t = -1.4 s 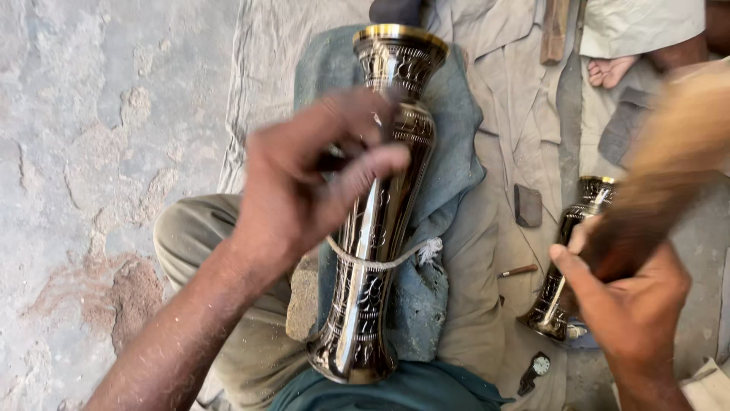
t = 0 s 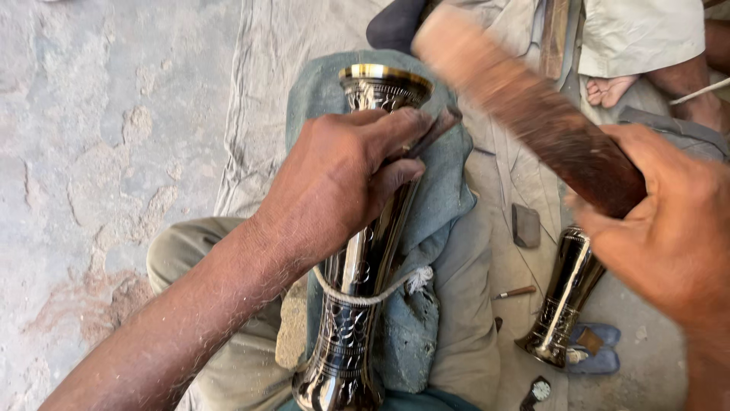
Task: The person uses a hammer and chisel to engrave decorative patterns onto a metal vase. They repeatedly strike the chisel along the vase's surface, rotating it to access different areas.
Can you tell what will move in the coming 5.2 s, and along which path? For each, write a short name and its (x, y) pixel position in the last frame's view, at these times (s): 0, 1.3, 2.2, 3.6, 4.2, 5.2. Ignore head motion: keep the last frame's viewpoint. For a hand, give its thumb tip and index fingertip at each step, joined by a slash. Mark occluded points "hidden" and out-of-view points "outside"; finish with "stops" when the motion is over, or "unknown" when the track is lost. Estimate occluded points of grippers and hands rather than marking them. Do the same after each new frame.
wooden mallet stick: (536, 114) (578, 92) (458, 103) (497, 78) outside (673, 139)
metal chisel: (428, 137) (335, 134) (332, 158) (334, 133) (285, 148) (406, 153)
left hand: (424, 171)/(427, 122) (355, 175)/(332, 130) (352, 178)/(329, 155) (341, 170)/(332, 113) (314, 172)/(285, 144) (395, 187)/(410, 132)
right hand: (572, 192)/(578, 145) (574, 201)/(602, 157) (543, 114)/(520, 46) (554, 174)/(534, 92) (537, 97)/(517, 39) (557, 250)/(584, 212)

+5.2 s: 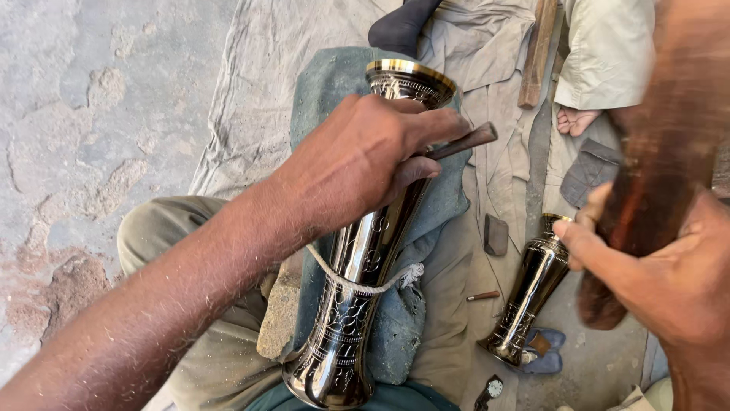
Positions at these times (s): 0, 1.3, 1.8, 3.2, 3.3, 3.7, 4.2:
wooden mallet stick: (662, 160) (569, 143) (642, 231) (509, 94) (545, 56) (556, 106) (685, 190)
metal chisel: (459, 144) (457, 141) (467, 168) (389, 129) (390, 128) (405, 138) (443, 109)
left hand: (444, 172)/(465, 126) (452, 173)/(458, 140) (445, 190)/(474, 150) (404, 158)/(386, 118) (406, 162)/(388, 122) (413, 162)/(400, 120) (436, 146)/(441, 93)
right hand: (559, 242)/(583, 212) (588, 232)/(608, 208) (539, 261)/(565, 244) (590, 122)/(555, 77) (605, 124)/(576, 82) (669, 164)/(647, 126) (617, 149)/(629, 125)

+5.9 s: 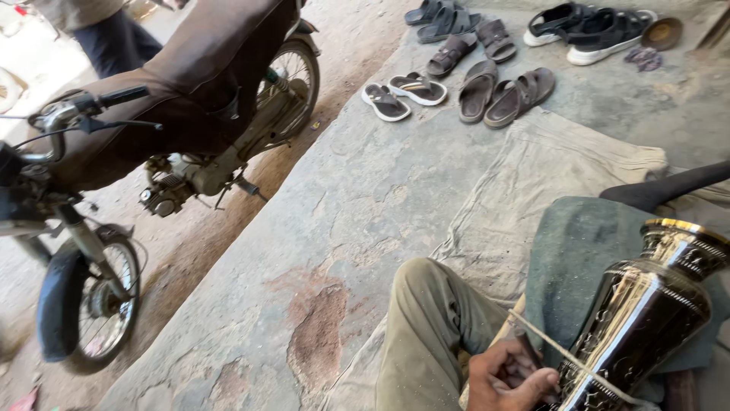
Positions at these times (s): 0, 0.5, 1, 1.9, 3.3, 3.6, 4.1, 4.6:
metal chisel: (530, 352) (513, 312) (645, 290) outside outside outside outside (727, 285)
left hand: (571, 359)/(553, 365) (527, 322)/(517, 316) (664, 315)/(666, 294) (718, 316)/outside (724, 331)/outside (729, 339)/outside outside (719, 306)/(727, 277)

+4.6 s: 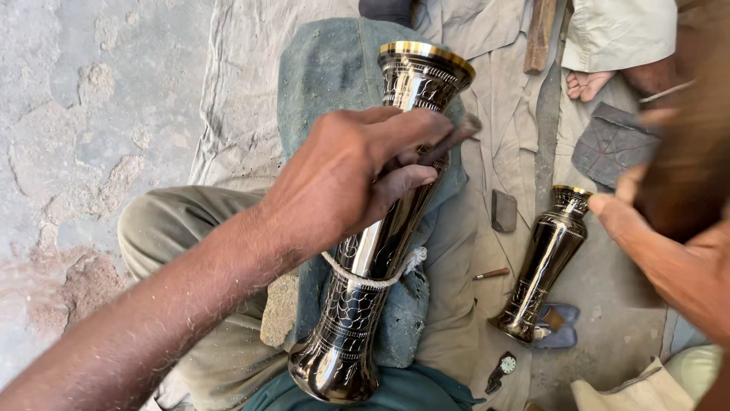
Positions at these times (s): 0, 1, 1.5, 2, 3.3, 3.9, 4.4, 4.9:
wooden mallet stick: (690, 160) (661, 59) (594, 142) (577, 215) (701, 103) (657, 182) (626, 341) (611, 269)
metal chisel: (445, 144) (381, 155) (434, 149) (483, 180) (407, 138) (461, 193) (453, 241) (463, 202)
left hand: (441, 178)/(445, 132) (409, 168)/(376, 163) (438, 178)/(433, 128) (454, 182)/(484, 163) (412, 178)/(407, 121) (437, 204)/(474, 172) (431, 216)/(473, 227) (429, 221)/(497, 191)
right hand: (597, 199)/(627, 136) (618, 138)/(592, 56) (622, 185)/(622, 110) (573, 274)/(608, 231) (594, 169)/(614, 159) (551, 247)/(580, 223) (524, 281)/(559, 282) (521, 288)/(546, 281)

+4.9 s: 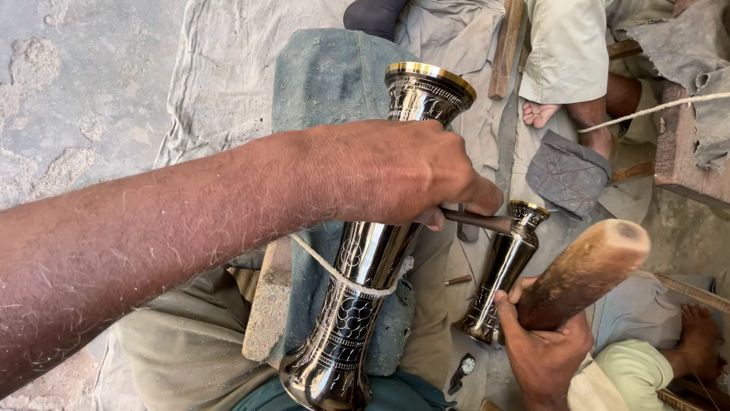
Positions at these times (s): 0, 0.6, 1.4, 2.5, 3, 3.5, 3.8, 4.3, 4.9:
wooden mallet stick: (579, 280) (533, 270) (527, 144) (564, 54) (697, 89) (660, 243) (562, 290) (634, 254) (660, 121)
metal chisel: (473, 220) (467, 234) (414, 163) (388, 145) (430, 145) (485, 192) (484, 206) (474, 189) (434, 150)
left hand: (443, 237)/(502, 211) (444, 207)/(471, 212) (416, 192)/(417, 146) (413, 170)/(385, 159) (437, 181)/(431, 135) (464, 212)/(502, 169) (458, 221)/(507, 187) (450, 210)/(480, 172) (434, 185)/(440, 136)
right hand: (502, 297)/(525, 290) (505, 279)/(533, 270) (593, 188)/(591, 142) (644, 90)/(641, 58) (624, 148)/(632, 152) (571, 291)/(618, 254) (497, 323)/(544, 294) (549, 287)/(592, 267) (603, 192)/(600, 149)

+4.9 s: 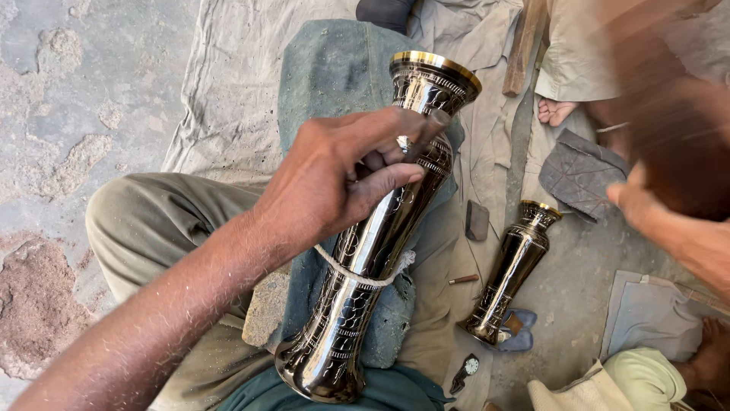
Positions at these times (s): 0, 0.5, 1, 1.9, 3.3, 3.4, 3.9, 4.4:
wooden mallet stick: (667, 114) (542, 112) (602, 155) (654, 160) (493, 299) (546, 331) (525, 338) (586, 347)
metal chisel: (422, 139) (389, 136) (397, 173) (465, 174) (466, 246) (465, 250) (458, 270) (484, 218)
left hand: (421, 175)/(428, 125) (404, 167)/(389, 125) (423, 193)/(389, 186) (460, 204)/(468, 162) (436, 244)/(484, 236) (434, 248)/(477, 242) (434, 246)/(447, 243) (456, 227)/(491, 202)
right hand: (604, 189)/(603, 144) (595, 155)/(581, 83) (609, 241)/(633, 144) (596, 243)/(622, 182) (454, 320)/(470, 321) (460, 321)/(475, 324) (447, 316)/(476, 325) (510, 326)/(537, 317)

